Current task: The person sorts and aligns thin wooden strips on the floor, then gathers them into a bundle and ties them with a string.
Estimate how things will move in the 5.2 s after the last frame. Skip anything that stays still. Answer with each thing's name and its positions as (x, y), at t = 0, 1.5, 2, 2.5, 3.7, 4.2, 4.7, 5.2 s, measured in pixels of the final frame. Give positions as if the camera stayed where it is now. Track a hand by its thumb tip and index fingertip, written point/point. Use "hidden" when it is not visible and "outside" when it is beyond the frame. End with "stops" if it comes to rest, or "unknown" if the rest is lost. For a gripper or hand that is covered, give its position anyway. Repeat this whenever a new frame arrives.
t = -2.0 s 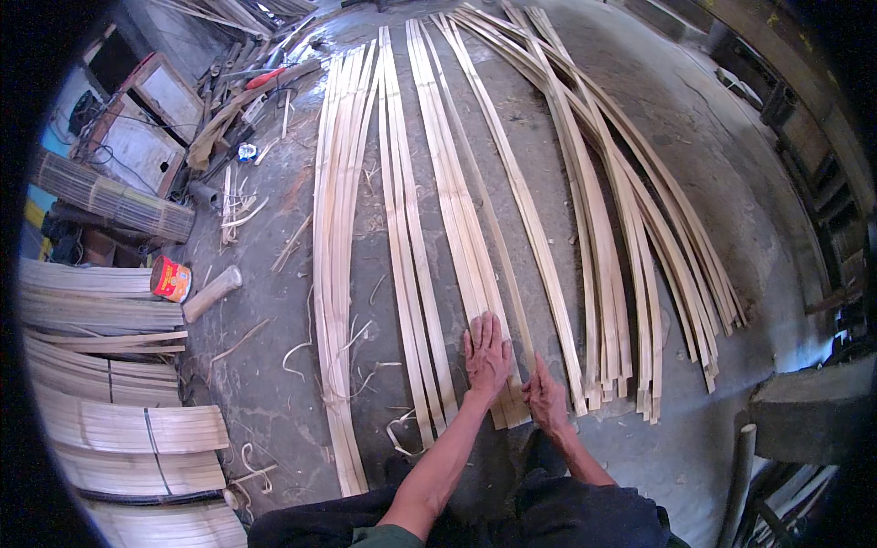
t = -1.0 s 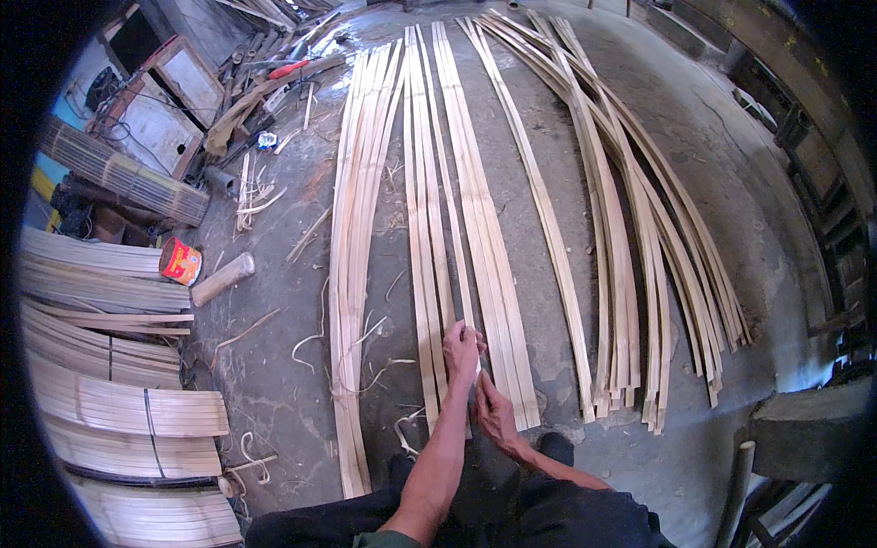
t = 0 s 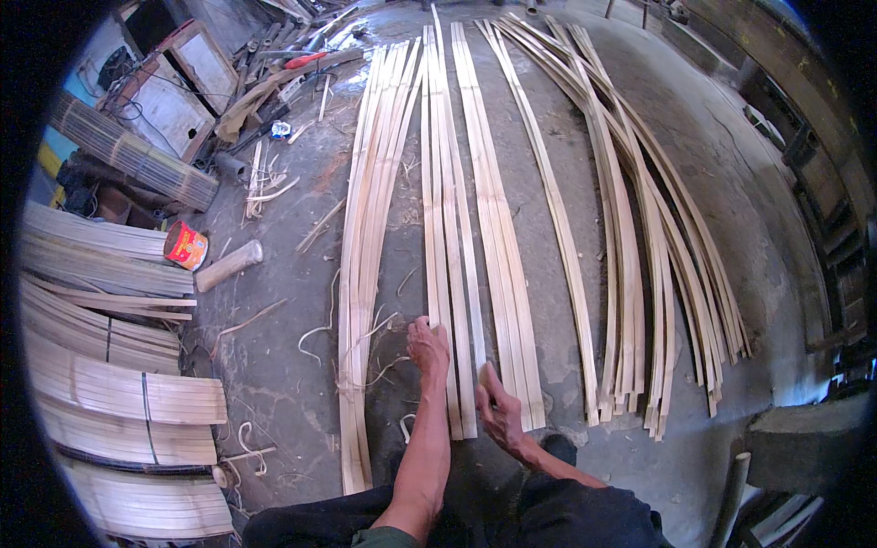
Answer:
thin pale wooden strip: (465, 226) (531, 226) (546, 230) (540, 232) (543, 248) (541, 224) stops
thin pale wooden strip: (430, 230) (525, 228) (524, 232) (531, 233) (534, 249) (531, 226) stops
left hand: (437, 327)/(424, 319) (536, 310)/(534, 310) (542, 347)/(533, 316) (548, 358)/(542, 326) (556, 364)/(553, 335) stops
right hand: (480, 390)/(489, 362) (535, 387)/(548, 360) (558, 376)/(568, 357) (556, 366)/(566, 346) (571, 362)/(583, 341) (583, 361)/(594, 342) (576, 379)/(581, 353) (574, 403)/(590, 377)

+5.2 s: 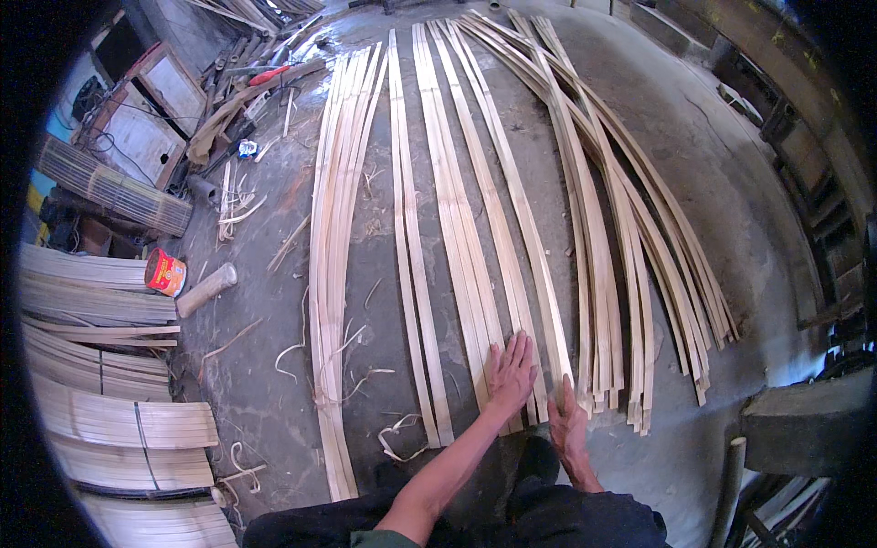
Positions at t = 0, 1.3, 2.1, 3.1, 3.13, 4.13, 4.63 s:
thin pale wooden strip: (528, 223) (501, 227) (499, 230) (429, 236) (427, 236) (412, 239) (414, 240)
left hand: (536, 367)/(528, 337) (509, 330)/(493, 313) (514, 337)/(498, 319) (451, 329)/(445, 331) (450, 331)/(445, 332) (412, 336)/(401, 330) (411, 347)/(400, 340)
right hand: (553, 402)/(568, 375) (511, 370)/(517, 344) (518, 373)/(524, 348) (467, 414)/(472, 384) (465, 415)/(470, 384) (460, 421)/(460, 402) (463, 423)/(456, 408)

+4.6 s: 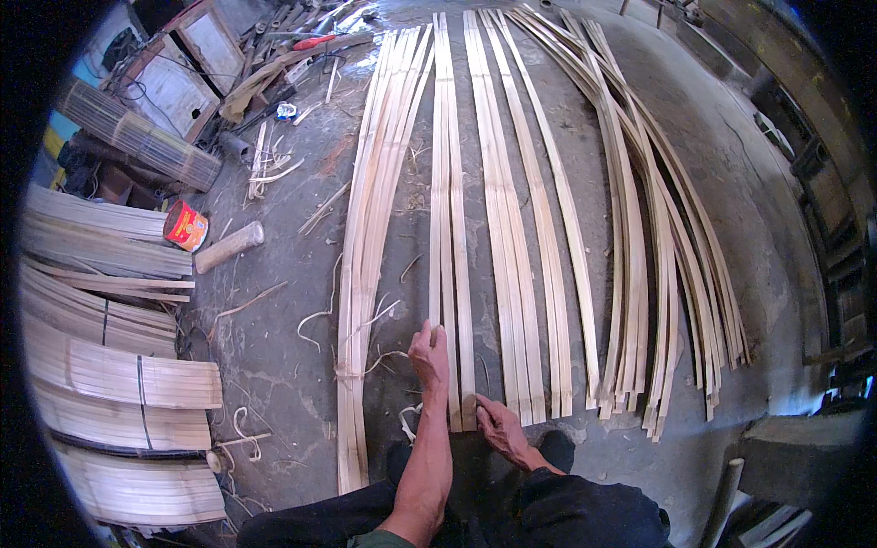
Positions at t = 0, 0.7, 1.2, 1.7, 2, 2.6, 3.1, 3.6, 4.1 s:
thin pale wooden strip: (434, 221) (445, 215) (430, 209) stops
thin pale wooden strip: (569, 212) (569, 212) (573, 225) (572, 225) (574, 224) (568, 226) (545, 222) (525, 215) (496, 217)
left hand: (440, 328)/(428, 321) (450, 308)/(437, 299) (443, 307)/(430, 300) (428, 317)/(414, 310) (438, 316)/(421, 306) (538, 352)/(529, 322) (535, 352)/(527, 322) (527, 351)/(525, 322) (470, 316)/(460, 303)
right hand: (482, 411)/(477, 395) (548, 374)/(548, 362) (581, 368)/(592, 352) (583, 369)/(594, 350) (585, 369)/(596, 349) (576, 367)/(571, 369) (553, 373)/(551, 371) (540, 372)/(537, 368) (497, 383)/(504, 369)

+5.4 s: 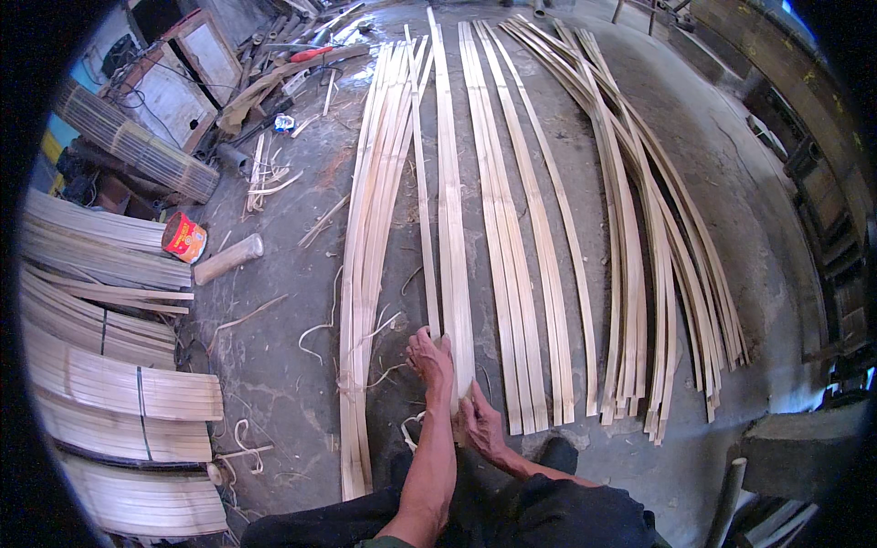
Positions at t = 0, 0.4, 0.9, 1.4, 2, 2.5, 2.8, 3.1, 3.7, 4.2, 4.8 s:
thin pale wooden strip: (426, 232) (414, 231) (442, 226) (475, 224) (479, 232) stops
thin pale wooden strip: (444, 232) (444, 232) (444, 232) (444, 232) (444, 232) (444, 232) (444, 232) (444, 232) (444, 232) (457, 228) (566, 233)
thin pale wooden strip: (456, 229) (456, 230) (505, 225) (568, 232) (581, 233) (577, 256) (573, 254) (572, 251) (571, 229) stops
left hand: (443, 339)/(424, 329) (422, 322)/(419, 323) (454, 308)/(451, 311) (478, 324)/(465, 318) (589, 386)/(590, 355) (576, 395)/(576, 358) (569, 392)/(571, 356) (570, 391)/(572, 354) (455, 326)/(432, 311) (468, 306)/(463, 311) (542, 335)/(533, 320)
right hand: (464, 403)/(474, 380) (456, 404)/(471, 379) (514, 386)/(529, 362) (576, 365)/(585, 347) (596, 372)/(605, 353) (580, 378)/(591, 360) (579, 378)/(590, 359) (581, 376)/(593, 357) (495, 407)/(492, 391) (495, 407)/(494, 386) (570, 378)/(580, 360)

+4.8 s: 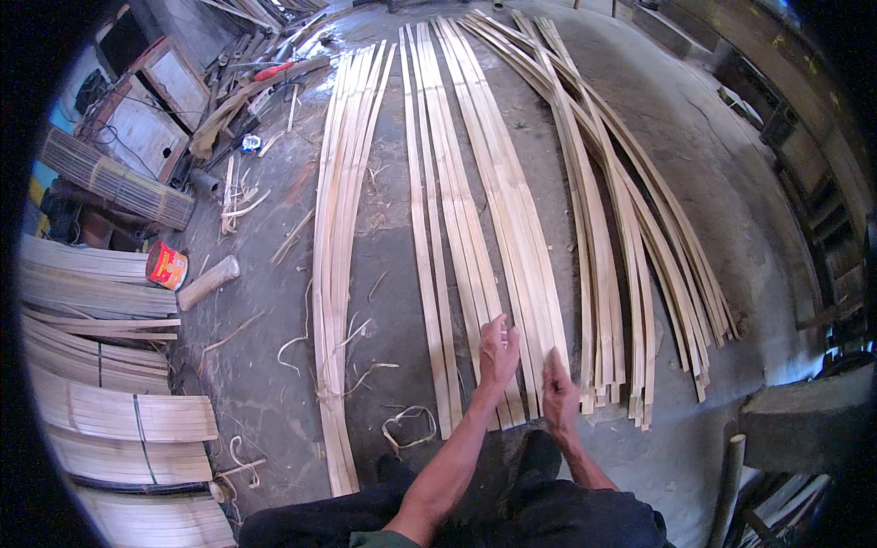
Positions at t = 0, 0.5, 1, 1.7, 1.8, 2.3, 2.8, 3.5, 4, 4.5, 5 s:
thin pale wooden strip: (528, 223) (564, 222) (552, 228) (537, 226) (535, 226) (529, 227) (526, 230) (502, 223) (483, 225) (482, 226) (467, 224)
left hand: (513, 328)/(504, 314) (472, 321)/(471, 314) (456, 324)/(454, 316) (461, 328)/(457, 320) (461, 327)/(459, 319) (462, 328)/(461, 320) (503, 338)/(501, 330) (441, 329)/(422, 317) (435, 337)/(424, 324) (438, 334)/(423, 322) (460, 343)/(441, 331)
right hand: (546, 370)/(556, 351) (597, 349)/(604, 332) (588, 357)/(594, 341) (563, 355)/(570, 339) (559, 354)/(566, 340) (550, 372)/(559, 353) (545, 366)/(553, 344) (525, 370)/(533, 350) (513, 374)/(521, 352) (512, 376)/(516, 353) (492, 372)/(499, 349)

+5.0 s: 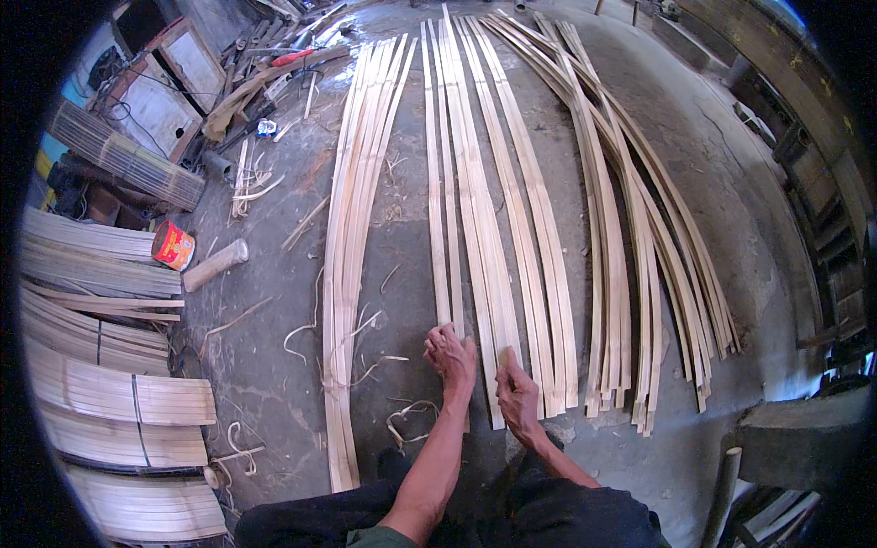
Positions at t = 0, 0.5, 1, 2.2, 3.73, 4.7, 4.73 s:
thin pale wooden strip: (485, 222) (461, 224) stops
thin pale wooden strip: (437, 226) (441, 223) (459, 226) (469, 228) (500, 225) (516, 227) (517, 226)
left hand: (469, 340)/(451, 327) (451, 316)/(437, 310) (465, 324)/(448, 311) (482, 331)/(465, 315) (511, 318)/(502, 312) (525, 325)/(508, 304) (524, 324)/(507, 303)
right hand: (501, 370)/(509, 348) (475, 384)/(482, 359) (472, 396)/(481, 369) (475, 399)/(485, 365) (508, 389)/(518, 366) (522, 389)/(534, 366) (521, 389)/(532, 365)

